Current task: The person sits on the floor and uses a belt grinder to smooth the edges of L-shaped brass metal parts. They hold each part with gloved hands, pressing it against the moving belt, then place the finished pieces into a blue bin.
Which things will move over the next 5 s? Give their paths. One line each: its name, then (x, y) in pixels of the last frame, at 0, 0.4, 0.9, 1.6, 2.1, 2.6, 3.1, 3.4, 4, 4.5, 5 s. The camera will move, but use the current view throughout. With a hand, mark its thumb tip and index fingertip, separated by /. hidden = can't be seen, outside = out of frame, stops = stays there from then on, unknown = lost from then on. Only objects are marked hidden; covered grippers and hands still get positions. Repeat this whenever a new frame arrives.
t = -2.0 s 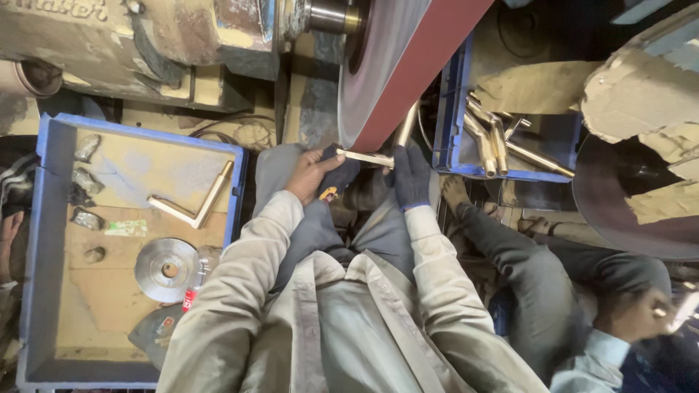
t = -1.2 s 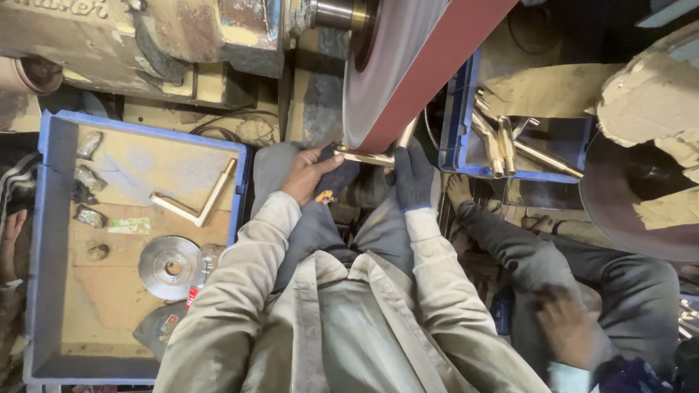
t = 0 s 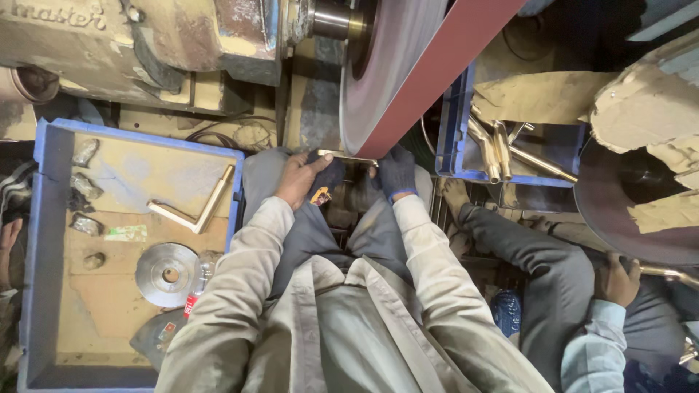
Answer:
L-shaped brass part: (355, 158) (360, 164) (355, 162) (367, 224) (365, 218) (365, 218) (364, 218) (364, 217) (376, 190) (395, 247) (400, 237)
dark cloth pad with orange patch: (328, 180) (325, 189) (326, 184) (333, 198) (339, 196) (341, 196) (340, 194) (340, 192) (339, 189) (353, 231) (347, 218)
left hand: (329, 156)/(332, 158) (329, 167)/(333, 157) (331, 159)/(335, 160) (339, 180)/(351, 170) (352, 174)/(368, 169) (357, 174)/(370, 167) (352, 168)/(364, 165) (346, 167)/(358, 168) (347, 164)/(353, 172) (365, 211)/(374, 199) (352, 202)/(360, 188)
right hand: (381, 144)/(372, 153) (391, 157)/(393, 139) (382, 147)/(372, 156) (374, 234)/(374, 217) (388, 216)/(368, 218) (388, 217)/(370, 216) (388, 216)/(369, 219) (388, 213)/(374, 216) (401, 185)/(385, 186) (427, 230)/(408, 234) (434, 214)/(417, 218)

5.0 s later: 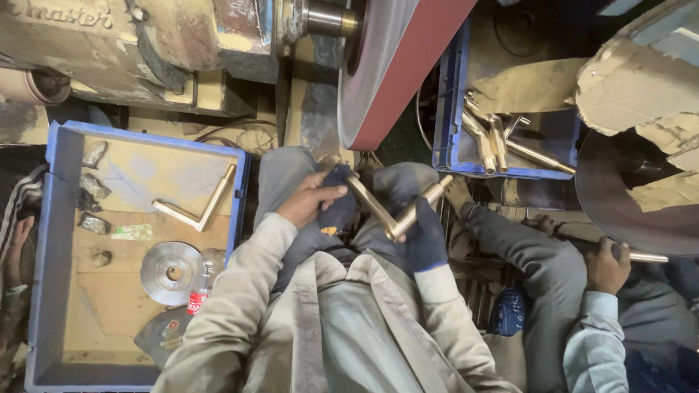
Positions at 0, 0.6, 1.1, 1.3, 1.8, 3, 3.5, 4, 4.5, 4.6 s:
L-shaped brass part: (393, 226) (382, 181) (373, 169) (371, 168) (367, 162) (366, 161) (383, 174) (425, 232) (424, 227) (422, 227)
dark cloth pad with orange patch: (340, 207) (341, 176) (336, 175) (335, 174) (333, 171) (333, 171) (343, 179) (357, 221) (351, 221) (349, 222)
left hand: (344, 192)/(352, 178) (344, 156)/(344, 159) (336, 149)/(339, 151) (334, 148)/(336, 150) (329, 145)/(333, 150) (329, 147)/(332, 150) (345, 155)/(350, 158) (366, 213)/(370, 191) (357, 210)/(362, 188) (354, 207)/(364, 186)
right hand: (425, 202)/(409, 207) (413, 167)/(393, 169) (402, 152)/(379, 167) (399, 150)/(378, 165) (392, 143)/(371, 155) (390, 143)/(368, 154) (410, 159)/(391, 172) (432, 209)/(430, 200) (449, 191)/(424, 184) (449, 192)/(423, 189)

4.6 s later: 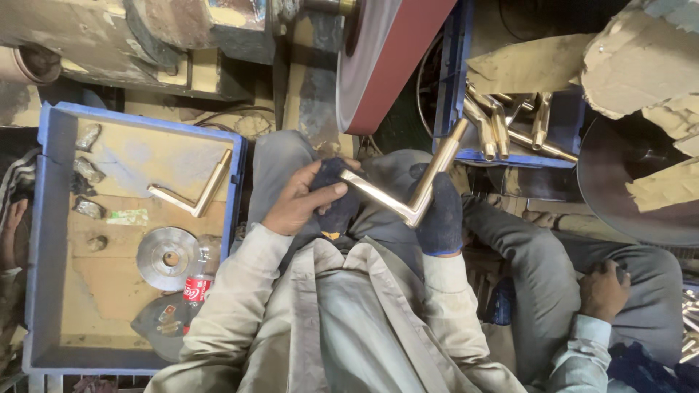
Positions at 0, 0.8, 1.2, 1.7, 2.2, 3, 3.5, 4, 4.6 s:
L-shaped brass part: (413, 211) (365, 145) (353, 139) (343, 138) (332, 137) (350, 142) (367, 157) (353, 220) (356, 221)
dark cloth pad with orange patch: (337, 204) (332, 164) (326, 158) (320, 158) (310, 157) (328, 163) (338, 177) (316, 193) (326, 190)
left hand: (343, 189)/(354, 168) (330, 139)/(330, 139) (321, 132)/(326, 137) (313, 130)/(317, 135) (302, 130)/(307, 136) (322, 137)/(324, 138) (341, 150)/(339, 155) (322, 164)/(334, 149) (329, 163)/(341, 156)
right hand: (442, 176)/(416, 173) (394, 127)/(385, 146) (359, 150)/(364, 126) (372, 123)/(360, 136) (360, 128)/(353, 141) (374, 132)/(363, 139) (395, 147)/(387, 166) (365, 229)/(377, 224) (394, 216)/(375, 242)

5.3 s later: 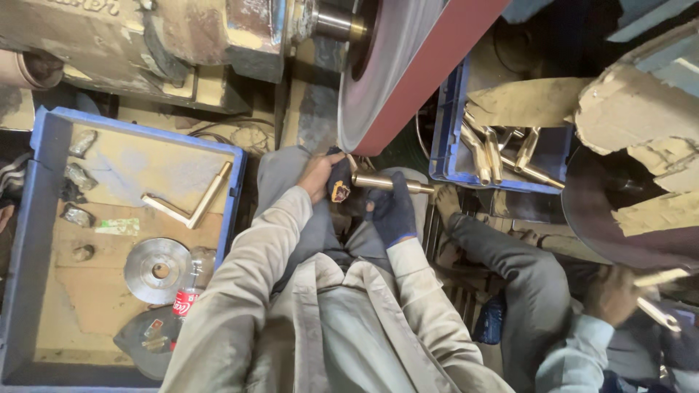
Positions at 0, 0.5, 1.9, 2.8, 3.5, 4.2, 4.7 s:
L-shaped brass part: (369, 181) (367, 166) (436, 235) hidden (317, 209) (317, 209) hidden
L-shaped brass part: (476, 148) (476, 148) (476, 148) (475, 150) (474, 165) (432, 246) (394, 260)
dark cloth pad with orange patch: (340, 179) (342, 173) (286, 210) hidden (217, 193) (277, 193) (357, 232)
left hand: (343, 152)/(349, 157) (338, 147)/(344, 152) (310, 210)/(304, 200) (192, 214)/(179, 200) (237, 196)/(214, 191) (293, 201)/(281, 176) (376, 232)/(372, 221)
right hand: (400, 175)/(382, 182) (399, 157)/(380, 169) (371, 242)/(365, 232) (478, 173)/(496, 159) (550, 164)/(555, 165) (529, 219)/(518, 210) (475, 197)/(456, 197)

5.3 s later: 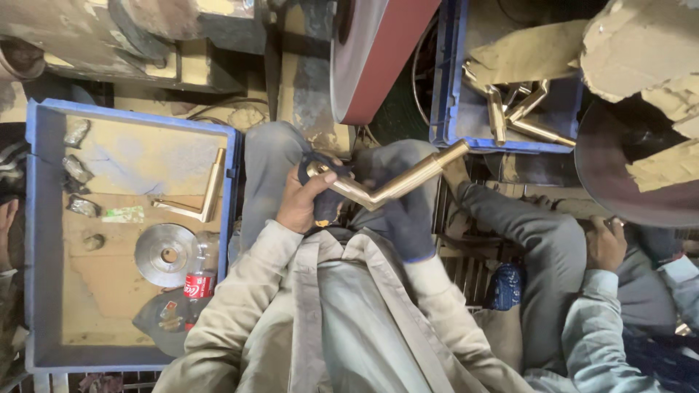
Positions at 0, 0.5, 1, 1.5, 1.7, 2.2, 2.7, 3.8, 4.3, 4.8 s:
L-shaped brass part: (379, 199) (402, 182) (405, 177) (398, 153) (393, 145) (377, 129) (365, 116) stops
dark cloth pad with orange patch: (325, 194) (330, 192) (330, 186) (328, 164) (328, 157) (317, 152) (310, 147) (314, 144) (318, 143) (323, 144)
left hand: (333, 176)/(336, 164) (337, 181)/(336, 150) (343, 178)/(344, 148) (338, 158)/(346, 138) (340, 148)/(345, 138) (328, 140)/(329, 128) (321, 134)/(320, 129) (323, 128)/(324, 123) (325, 127)/(327, 122) (331, 127)/(333, 125)
right hand: (387, 192)/(391, 165) (398, 187)/(405, 168) (398, 179)/(404, 156) (396, 160)/(403, 141) (394, 149)/(404, 129) (376, 134)/(382, 122) (365, 119)/(372, 107) (367, 114)/(367, 104) (371, 108)/(373, 100) (375, 108)/(371, 104)

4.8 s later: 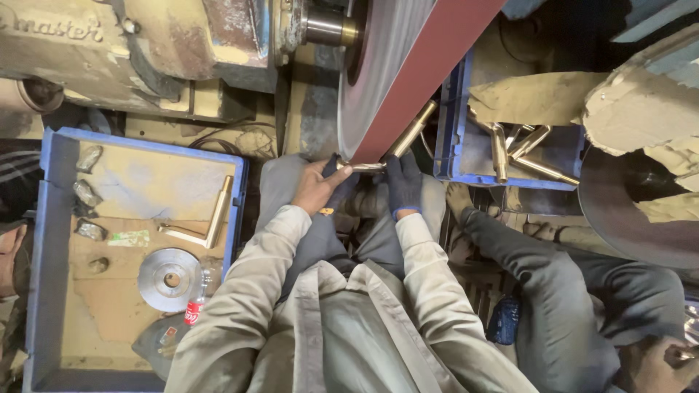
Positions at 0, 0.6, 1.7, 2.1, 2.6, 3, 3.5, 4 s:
L-shaped brass part: (387, 160) (390, 161) (397, 195) (395, 242) (412, 236) (402, 198) (389, 182) (370, 172)
dark cloth pad with orange patch: (340, 184) (344, 186) (337, 200) (336, 229) (348, 221) (346, 194) (339, 187) (335, 183)
left hand: (348, 170)/(349, 167) (351, 169)/(351, 167) (350, 190)/(354, 179) (342, 219)/(349, 195) (360, 213)/(366, 196) (354, 175)/(359, 173) (345, 168)/(349, 169) (334, 161)/(338, 165)
right hand: (391, 155)/(387, 149) (395, 156)/(389, 156) (398, 195)/(403, 183) (386, 259)/(405, 243) (420, 238)/(426, 216) (415, 183)/(409, 178) (386, 179)/(399, 158) (375, 177)/(386, 153)

